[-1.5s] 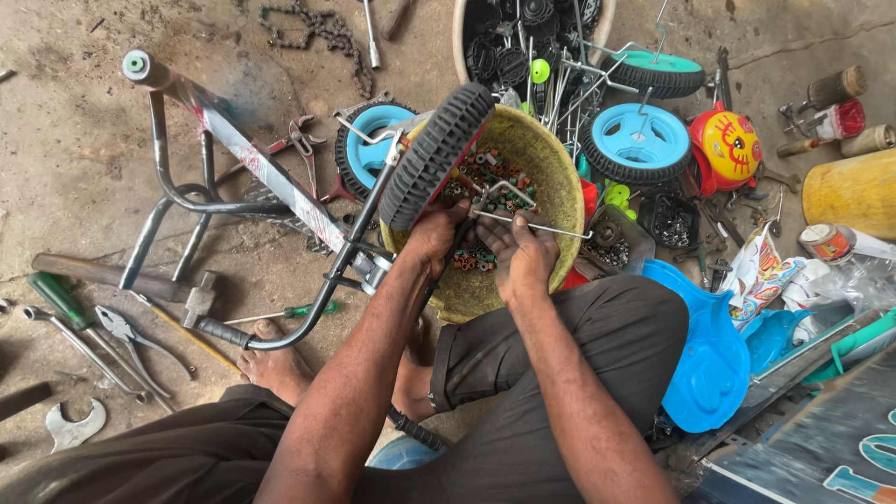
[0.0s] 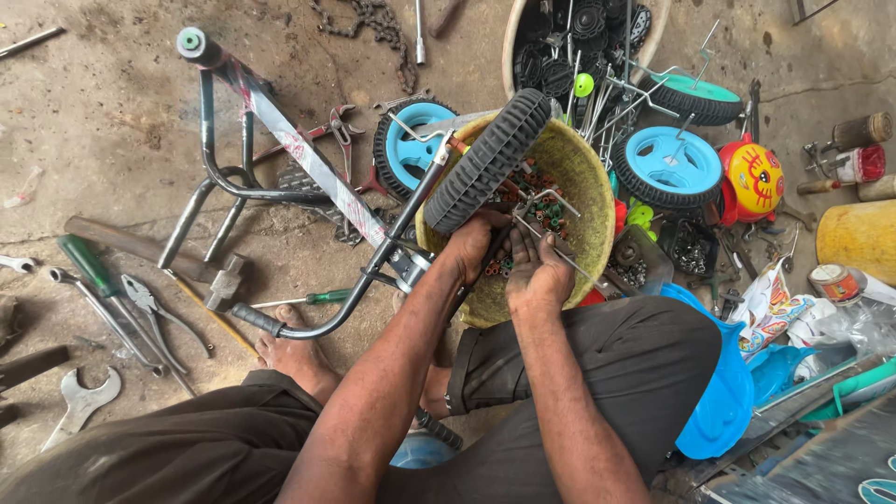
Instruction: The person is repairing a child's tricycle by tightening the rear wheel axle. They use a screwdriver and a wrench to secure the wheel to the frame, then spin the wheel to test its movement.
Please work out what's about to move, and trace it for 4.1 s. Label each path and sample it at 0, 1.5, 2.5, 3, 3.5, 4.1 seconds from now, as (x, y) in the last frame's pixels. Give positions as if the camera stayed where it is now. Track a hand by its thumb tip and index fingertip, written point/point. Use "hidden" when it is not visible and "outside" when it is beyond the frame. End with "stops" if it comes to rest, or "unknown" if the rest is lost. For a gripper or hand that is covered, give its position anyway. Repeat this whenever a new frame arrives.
thin silver wrench: (554, 251) (564, 265) (550, 265) (543, 259) (531, 255) (522, 225)
left hand: (505, 220)/(516, 214) (526, 235)/(516, 209) (522, 241)/(513, 217) (519, 244)/(513, 219) (512, 241)/(507, 224) (513, 250)/(514, 228)
right hand: (550, 237)/(550, 233) (579, 273)/(571, 262) (566, 288)/(563, 273) (561, 278)/(555, 261) (542, 273)/(534, 262) (539, 245)/(545, 246)

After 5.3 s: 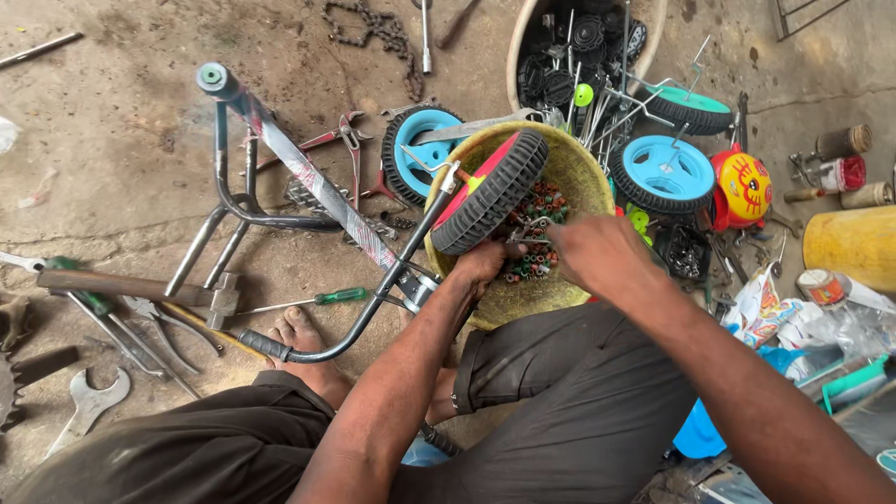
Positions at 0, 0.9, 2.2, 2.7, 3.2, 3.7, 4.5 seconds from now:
tricycle frame with red wheel: (399, 266) (398, 263) (401, 256) (402, 266) (402, 259) (388, 251) (352, 252)
thin silver wrench: (540, 241) (551, 247) (540, 259) (507, 242) (571, 255) (534, 261) hidden
left hand: (525, 248)/(520, 234) (528, 241)/(525, 222) (513, 240)/(512, 228) (517, 256)/(514, 245) (524, 241)/(522, 220) (515, 229)/(521, 221) (481, 200)/(477, 193)
right hand: (571, 253)/(571, 247) (563, 254)/(557, 239) (517, 240)/(516, 236) (446, 262)/(442, 254) (598, 245)/(573, 240) (549, 219)/(539, 227) (498, 186)/(486, 194)

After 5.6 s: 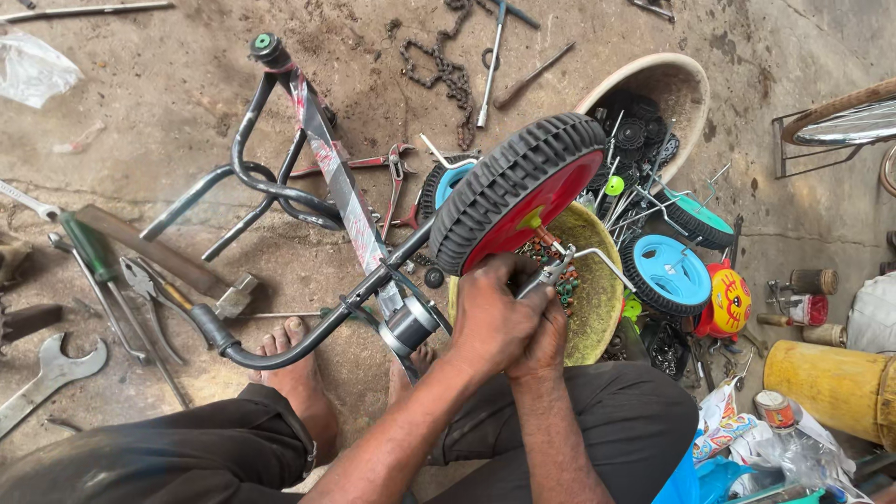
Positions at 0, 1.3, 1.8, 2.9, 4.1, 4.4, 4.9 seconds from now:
left hand: (548, 289)/(532, 268) (542, 279)/(524, 265) (542, 277)/(531, 283) (538, 279)/(534, 296) (538, 305)/(526, 306) (539, 309)/(526, 308) (529, 314)/(520, 313)
right hand: (547, 282)/(518, 266) (541, 279)/(529, 268) (541, 272)/(535, 267) (545, 255)/(544, 270) (562, 325)/(564, 302) (591, 327)/(596, 294) (598, 325)/(604, 292)

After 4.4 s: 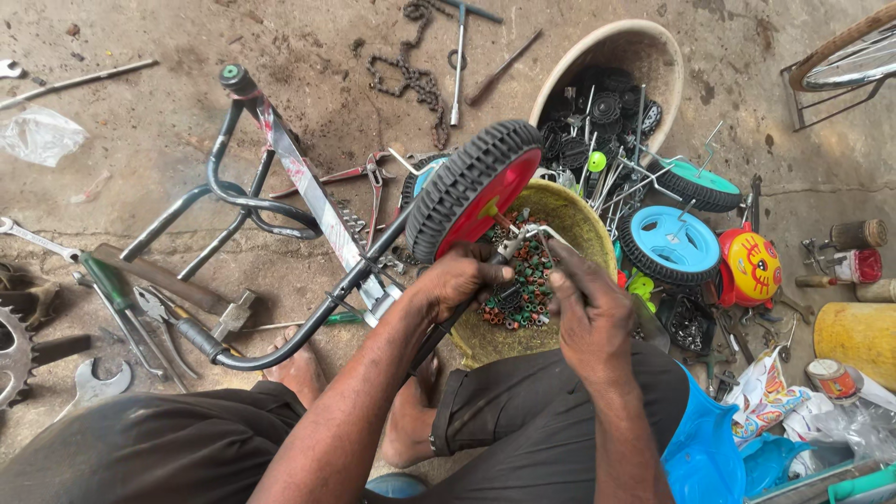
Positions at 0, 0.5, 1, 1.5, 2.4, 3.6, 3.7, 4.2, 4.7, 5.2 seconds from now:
tricycle frame with red wheel: (363, 269) (366, 271) (349, 274) (337, 282) (344, 288) (346, 287) (347, 281) (354, 281) (351, 273) (359, 281)
red-handled pliers: (370, 174) (370, 174) (370, 174) (370, 174) (339, 203) (673, 474) outside (579, 490) (527, 481) (570, 354)
left hand: (514, 274)/(503, 277) (509, 282)/(502, 284) (499, 248)/(498, 267) (463, 229)/(492, 265) (501, 280)/(505, 269) (476, 268)/(491, 261) (477, 266)/(492, 259) (486, 266)/(497, 257) (493, 264)/(498, 257) (497, 262)/(497, 264)
right hand: (560, 280)/(559, 248) (572, 280)/(570, 245) (419, 332)/(419, 327) (389, 231)/(390, 237) (375, 227)/(377, 235) (699, 392)/(649, 377) (682, 402)/(618, 397) (513, 394)/(493, 393) (505, 493)/(484, 438) (543, 384)/(537, 374)

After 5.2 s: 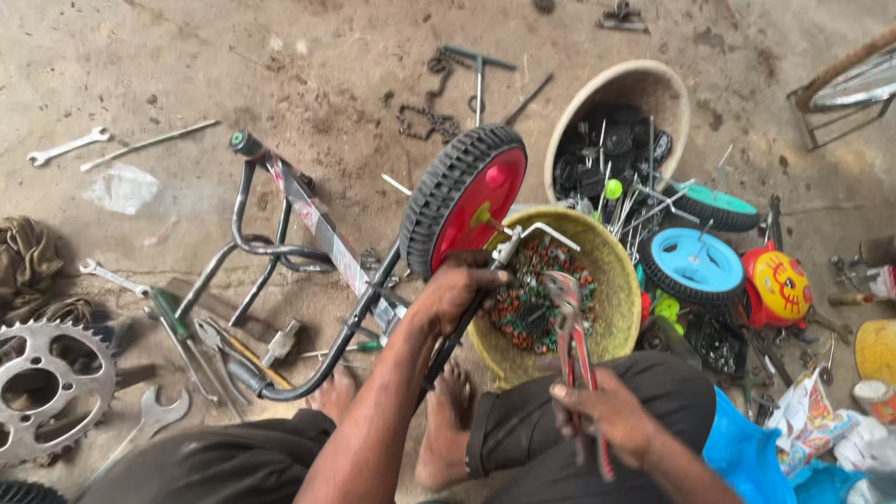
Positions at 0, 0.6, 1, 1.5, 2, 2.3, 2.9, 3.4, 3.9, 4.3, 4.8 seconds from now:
red-handled pliers: (575, 357) (571, 306) (576, 288) (577, 285) (576, 316) (576, 309) (578, 308) (572, 317) (589, 287) (594, 270) (592, 266)
left hand: (506, 271)/(507, 273) (515, 275)/(512, 279) (517, 277)/(513, 279) (520, 276)/(509, 278) (518, 286)/(515, 283) (524, 285)/(517, 275) (522, 279)/(517, 270) (511, 286)/(514, 254) (520, 280)/(515, 276) stops
right hand: (557, 394)/(551, 384) (580, 351)/(549, 281) (601, 330)/(554, 267) (580, 328)/(560, 271) (592, 362)/(561, 286) (589, 354)/(557, 278) (561, 324)/(553, 285) (564, 338)/(554, 287) (597, 329)/(588, 300) (629, 304)/(579, 279) (598, 302)/(587, 276)

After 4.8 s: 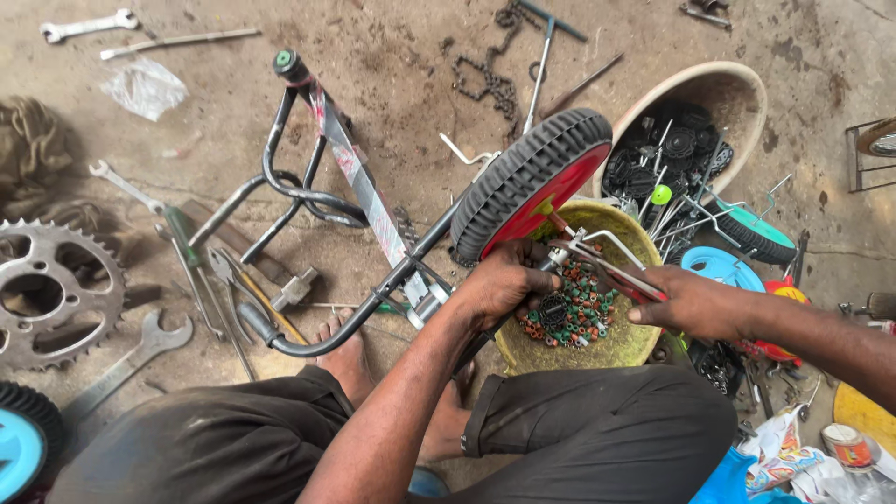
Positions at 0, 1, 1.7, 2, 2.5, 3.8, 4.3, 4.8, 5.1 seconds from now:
tricycle frame with red wheel: (406, 267) (390, 276) (395, 270) (381, 281) (332, 312) (356, 310) (374, 284) stops
red-handled pliers: (630, 281) (644, 282) (632, 326) (590, 330) (493, 339) (409, 309) hidden hidden hidden
left hand: (556, 283)/(552, 275) (549, 292)/(545, 284) (541, 288)/(545, 284) (528, 230)/(517, 260) (426, 240)/(427, 236) (476, 274)/(481, 252) (506, 267)/(500, 263) (511, 269)/(506, 259) (507, 270)/(505, 245)
right hand: (628, 319)/(618, 290) (672, 333)/(624, 313) (630, 360)/(608, 311) (577, 355)/(569, 315) (471, 360)/(465, 333) (405, 321)/(400, 302) (566, 287)/(567, 274) (531, 352)/(535, 346) (540, 324)/(535, 315)

